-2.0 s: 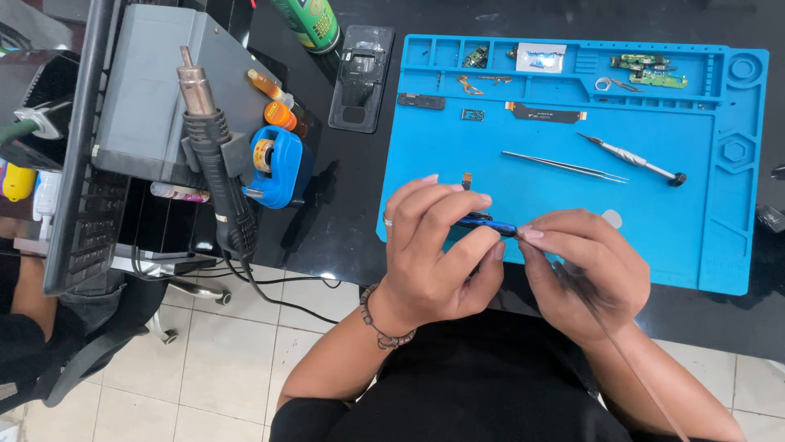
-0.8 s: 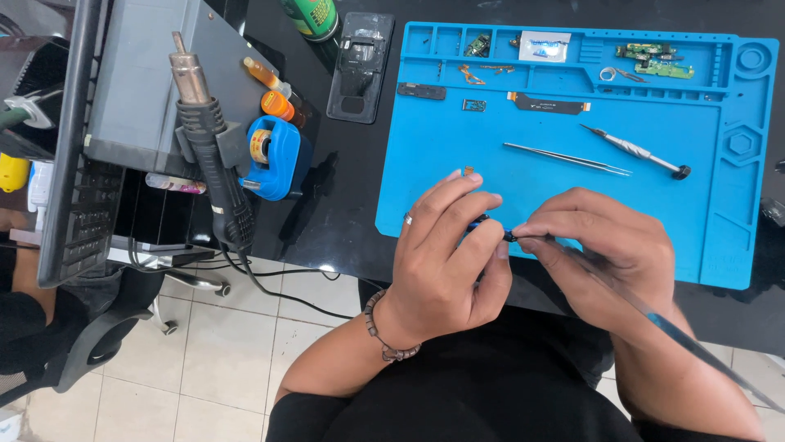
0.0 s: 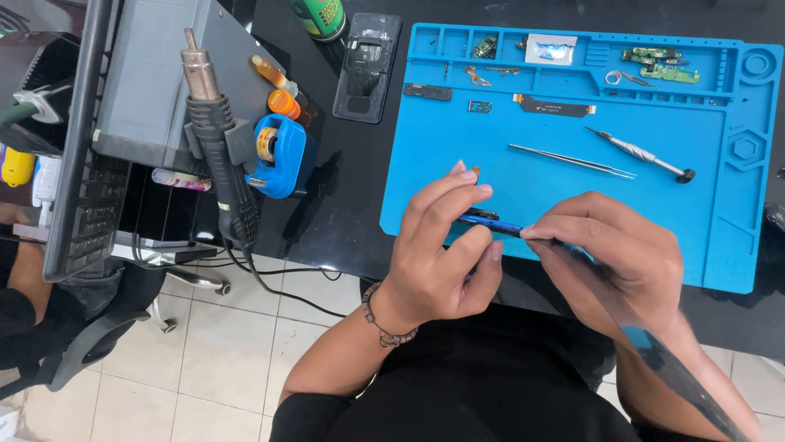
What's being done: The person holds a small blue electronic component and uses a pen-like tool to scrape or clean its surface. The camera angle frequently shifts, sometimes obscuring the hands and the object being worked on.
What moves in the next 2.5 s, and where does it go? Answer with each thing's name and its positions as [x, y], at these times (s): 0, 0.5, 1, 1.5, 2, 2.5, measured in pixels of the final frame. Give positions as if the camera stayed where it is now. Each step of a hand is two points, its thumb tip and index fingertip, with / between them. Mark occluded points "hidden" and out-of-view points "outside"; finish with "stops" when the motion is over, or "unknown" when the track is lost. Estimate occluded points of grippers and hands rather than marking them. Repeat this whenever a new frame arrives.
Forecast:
blue phone frame with screen and flex cable: [491, 223] [492, 225] [499, 229] [501, 226] [524, 225] [544, 219]
black patterned plastic card: [640, 340] [639, 341] [646, 346] [658, 330] [685, 274] [668, 311]
left hand: [493, 244]/[485, 239] [490, 251]/[487, 236] [502, 262]/[503, 245] [511, 249]/[505, 239] [514, 230]/[513, 224] [538, 227]/[530, 223]
right hand: [530, 238]/[528, 235] [526, 238]/[526, 234] [529, 240]/[527, 235] [531, 231]/[529, 232] [538, 226]/[536, 225] [542, 242]/[560, 236]

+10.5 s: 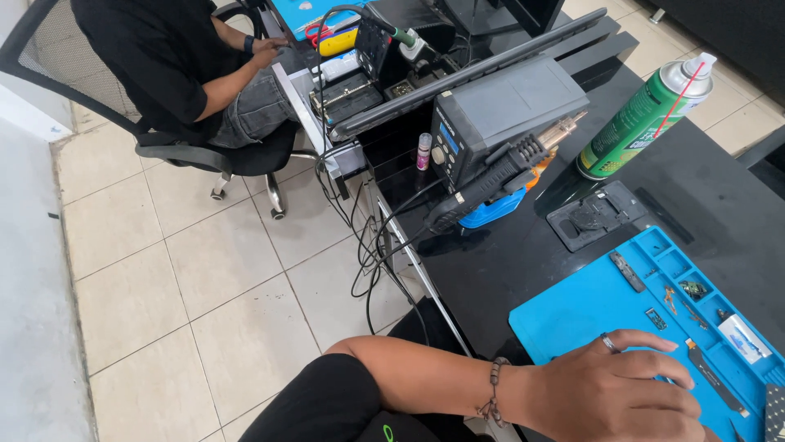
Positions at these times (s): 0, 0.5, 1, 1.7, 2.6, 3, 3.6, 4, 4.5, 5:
blue phone frame with screen and flex cable: [662, 381] [689, 397] [720, 415] [720, 424] [690, 397] [689, 398] [688, 400] [694, 397] [705, 397] [708, 402]
left hand: outside/[703, 426] [701, 441]/[708, 432] outside/[705, 427] [725, 436]/[721, 434] [657, 391]/[678, 380] [658, 388]/[677, 380] [658, 386]/[677, 382] [676, 383]/[683, 379] [696, 377]/[692, 375] [696, 368]/[699, 372]

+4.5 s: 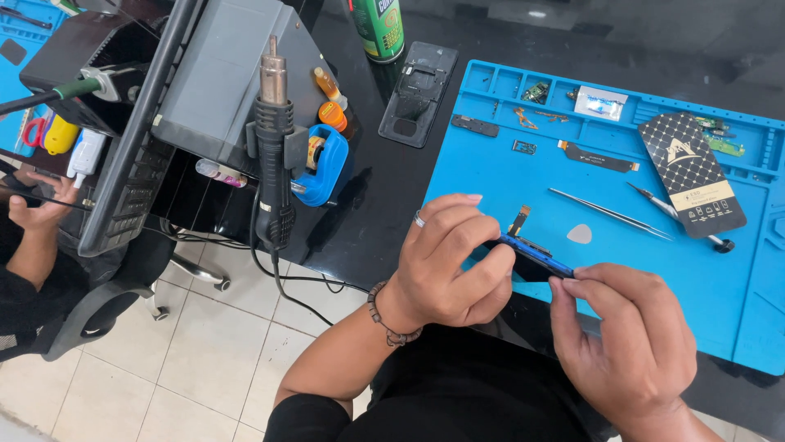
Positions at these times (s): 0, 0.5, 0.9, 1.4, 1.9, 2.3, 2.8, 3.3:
left hand: [500, 263]/[506, 253] [499, 251]/[509, 245] [499, 256]/[506, 250] [503, 253]/[511, 244] [516, 259]/[513, 246] [513, 271]/[509, 247] [511, 260]/[514, 241] [506, 253]/[507, 247]
right hand: [555, 275]/[570, 283] [556, 274]/[572, 282] [553, 282]/[571, 288] [559, 273]/[574, 280] [564, 274]/[577, 273] stops

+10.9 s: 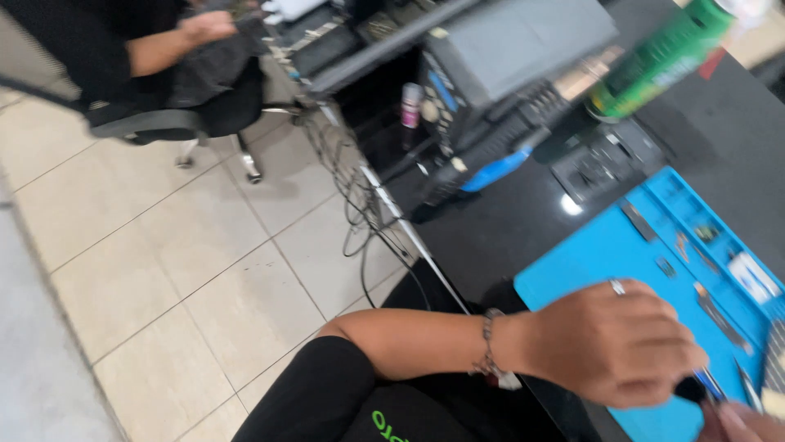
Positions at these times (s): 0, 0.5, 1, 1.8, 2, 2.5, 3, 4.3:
blue phone frame with screen and flex cable: [699, 384] [730, 366] [743, 384] [738, 385] [735, 386] [727, 388] [727, 385] [739, 383]
gray opening pick: hidden [729, 397] [738, 410] [732, 409] [728, 409] [723, 414] [722, 411] [734, 407]
left hand: [681, 369]/[698, 358] [716, 354]/[716, 354] [726, 370]/[723, 368] [721, 373]/[716, 369] [719, 373]/[715, 370] [711, 372]/[708, 370] [713, 371]/[708, 369] [723, 372]/[717, 369]
right hand: [705, 401]/[720, 405] [725, 400]/[740, 414] [742, 425]/[745, 426] [735, 428]/[739, 422] [733, 429]/[733, 422] [728, 427]/[731, 424] [722, 429]/[726, 421] [744, 421]/[747, 423]

